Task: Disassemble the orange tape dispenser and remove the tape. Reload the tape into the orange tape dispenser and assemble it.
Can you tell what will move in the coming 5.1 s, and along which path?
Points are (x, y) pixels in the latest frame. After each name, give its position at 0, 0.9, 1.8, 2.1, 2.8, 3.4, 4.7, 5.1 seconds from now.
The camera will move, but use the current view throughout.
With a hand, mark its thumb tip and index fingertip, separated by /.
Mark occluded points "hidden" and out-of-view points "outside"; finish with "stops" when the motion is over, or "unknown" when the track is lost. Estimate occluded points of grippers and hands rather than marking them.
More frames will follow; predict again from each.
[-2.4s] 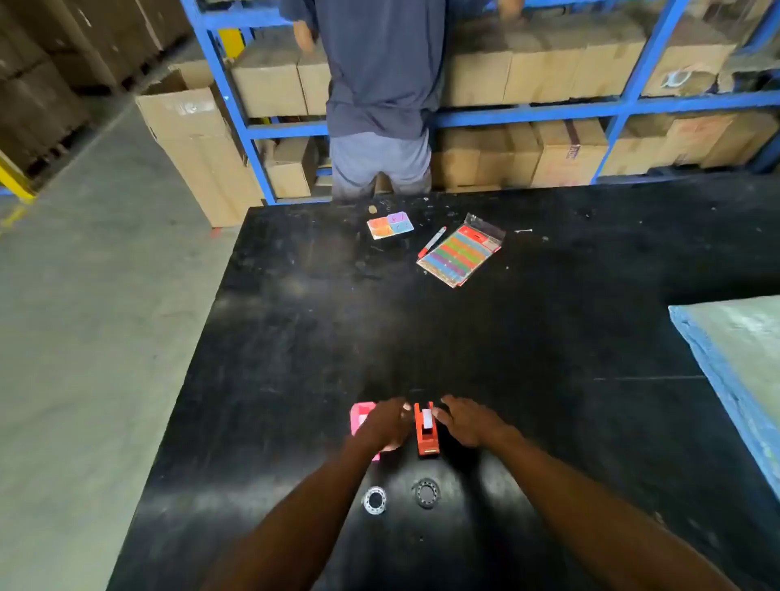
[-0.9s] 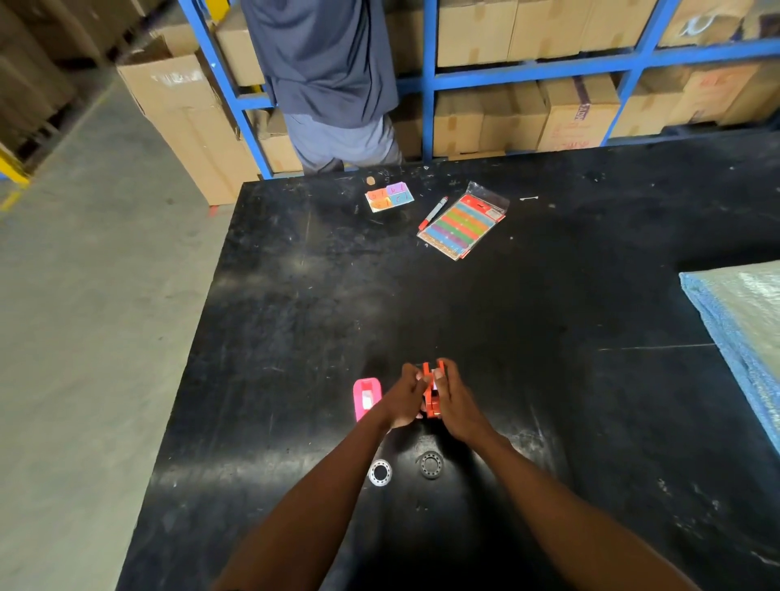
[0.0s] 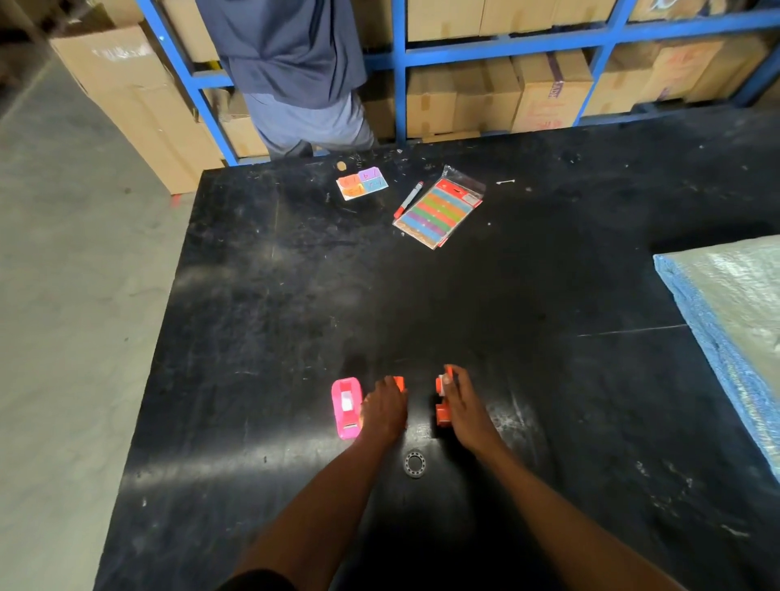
orange tape dispenser body: (445, 398) (447, 402) (480, 443) (471, 437) (447, 456) (442, 442) (449, 402) (450, 400)
orange tape dispenser side panel: (399, 386) (395, 409) (395, 409) (395, 409) (395, 409) (395, 409) (419, 395) (432, 403)
thin tape roll: (440, 385) (442, 385) (459, 460) stops
clear tape roll with dark core: (414, 463) (414, 463) hidden hidden (425, 449) (433, 425) (445, 389) (449, 384)
left hand: (403, 389)/(391, 386) (444, 398)/(441, 387) (462, 468)/(459, 445) (452, 475)/(439, 432) (444, 460)/(429, 441) (434, 443)/(434, 414) (429, 390)/(414, 377) (437, 393)/(431, 372)
right hand: (445, 377)/(440, 369) (454, 380)/(442, 369) (489, 423)/(480, 411) (479, 416)/(470, 403) (448, 434)/(439, 424) (441, 417)/(435, 408) (455, 382)/(445, 373) (458, 377)/(447, 368)

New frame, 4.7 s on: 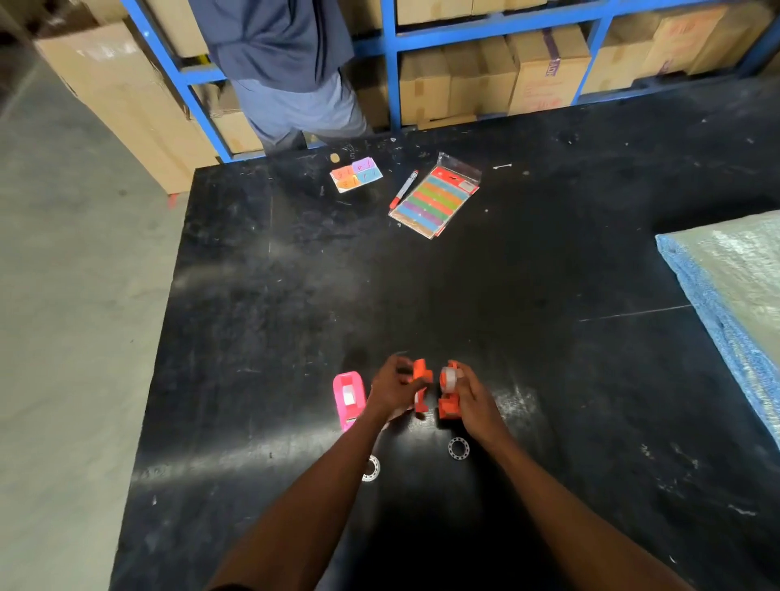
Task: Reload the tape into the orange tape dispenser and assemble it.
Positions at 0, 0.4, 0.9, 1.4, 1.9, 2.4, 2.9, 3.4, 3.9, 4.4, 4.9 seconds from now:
orange tape dispenser body: (451, 392) (452, 387) (437, 386) (427, 381) (425, 375) (406, 373) (403, 375) (388, 363) (395, 361) (396, 359) (415, 386)
orange tape dispenser side panel: (420, 386) (432, 391) (422, 396) (415, 392) (412, 382) (390, 378) (388, 381) (374, 368) (382, 364) (384, 361) (406, 385)
clear tape roll with dark core: (447, 379) (450, 375) (434, 379) (424, 374) (420, 367) (398, 362) (395, 365) (380, 357) (389, 353) (389, 350) (411, 375)
left hand: (431, 381)/(416, 369) (438, 384)/(432, 363) (430, 386)/(425, 368) (420, 383)/(418, 366) (411, 372)/(417, 366) (392, 362)/(402, 354) (389, 366)/(398, 356) (373, 357)/(387, 353) (378, 356)/(388, 352) (379, 356)/(395, 356) (402, 384)/(413, 387)
right hand: (457, 372)/(446, 364) (460, 367)/(448, 359) (443, 366)/(429, 357) (436, 360)/(422, 351) (432, 354)/(423, 350) (401, 365)/(393, 347) (394, 349)/(394, 351) (391, 389)/(389, 388) (404, 405)/(400, 404) (418, 390)/(414, 387) (430, 392)/(415, 394)

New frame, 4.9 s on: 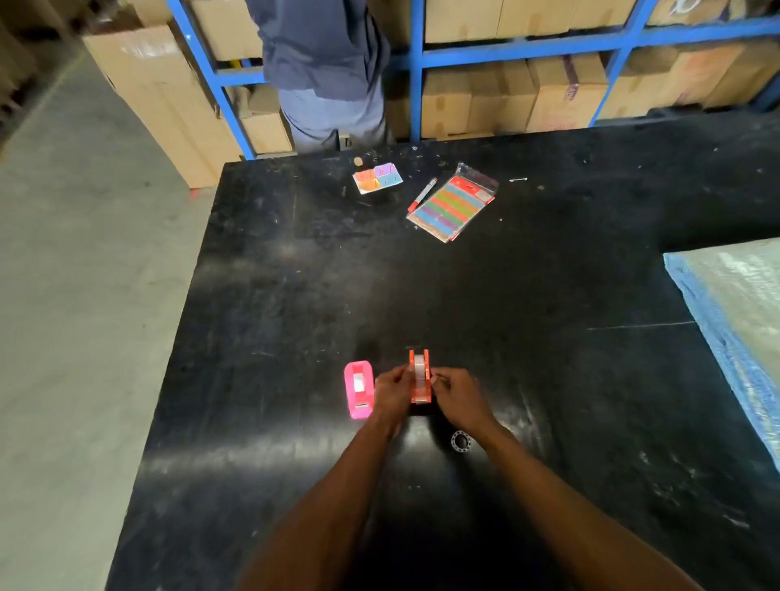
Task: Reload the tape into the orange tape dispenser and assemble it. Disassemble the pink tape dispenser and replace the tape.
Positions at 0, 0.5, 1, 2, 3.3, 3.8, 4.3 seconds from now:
thin white tape roll: (358, 383) (358, 383) (358, 383) (358, 382) (360, 411) (348, 444) (346, 452)
small clear tape spool hub: hidden hidden hidden hidden (355, 414) (342, 449) (339, 459)
left hand: (411, 374)/(420, 378) (413, 375)/(411, 375) (409, 373)/(410, 373) (364, 424)/(346, 358) (352, 417)/(364, 421) (339, 450)/(357, 447) (335, 464)/(357, 461)
right hand: (438, 382)/(422, 384) (434, 382)/(418, 384) (433, 382)/(420, 388) (365, 384)/(360, 373) (352, 424)/(361, 409) (342, 463)/(346, 445) (348, 470)/(347, 446)

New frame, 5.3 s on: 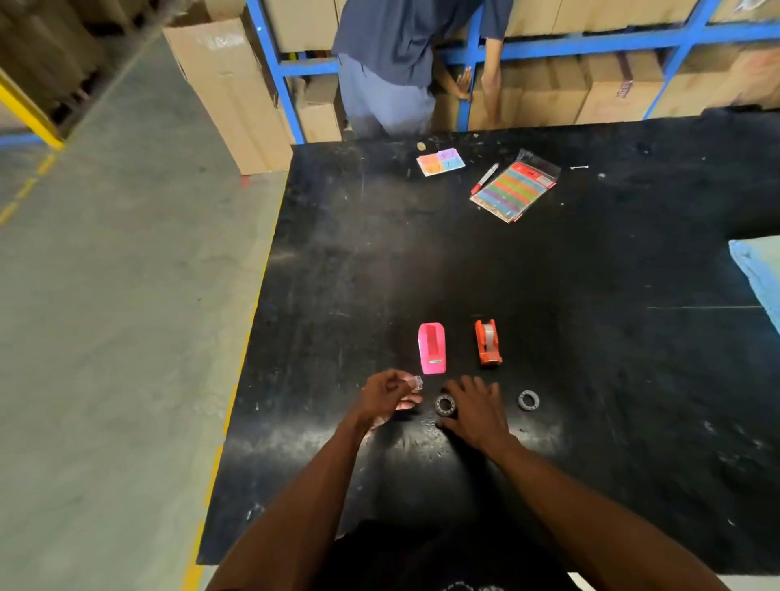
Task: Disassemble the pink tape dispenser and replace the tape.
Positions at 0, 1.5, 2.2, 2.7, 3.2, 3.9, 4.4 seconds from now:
clear tape roll with white core: (445, 405) (431, 366) (450, 350) (435, 341) stops
small clear tape spool hub: (416, 384) (424, 366) hidden hidden hidden hidden hidden
left hand: (415, 385)/(415, 382) (423, 369)/(426, 365) (425, 372)/(421, 352) (439, 377)/(425, 320) stops
right hand: (437, 419)/(446, 389) (429, 375)/(429, 356) (451, 364)/(449, 345) (437, 343)/(432, 331) (434, 342)/(430, 330) (438, 333)/(439, 338) (438, 368)/(442, 373)

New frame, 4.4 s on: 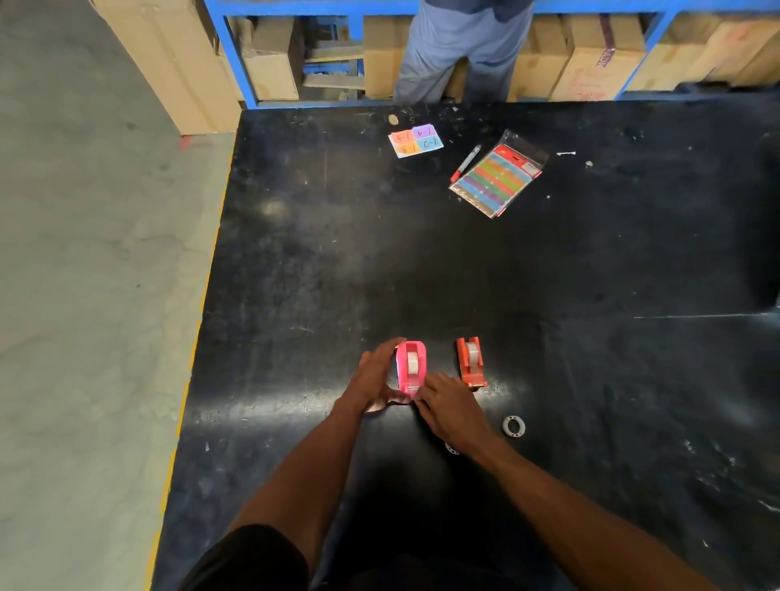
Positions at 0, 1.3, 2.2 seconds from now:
thin tape roll: (513, 426) (500, 421) (370, 379)
thin white tape roll: (452, 447) (452, 447) (334, 376)
left hand: (413, 404)/(402, 342) (433, 439)/(440, 405) (337, 389)/(337, 368)
right hand: (417, 399)/(422, 403) (505, 431)/(509, 421) (374, 387)/(369, 365)

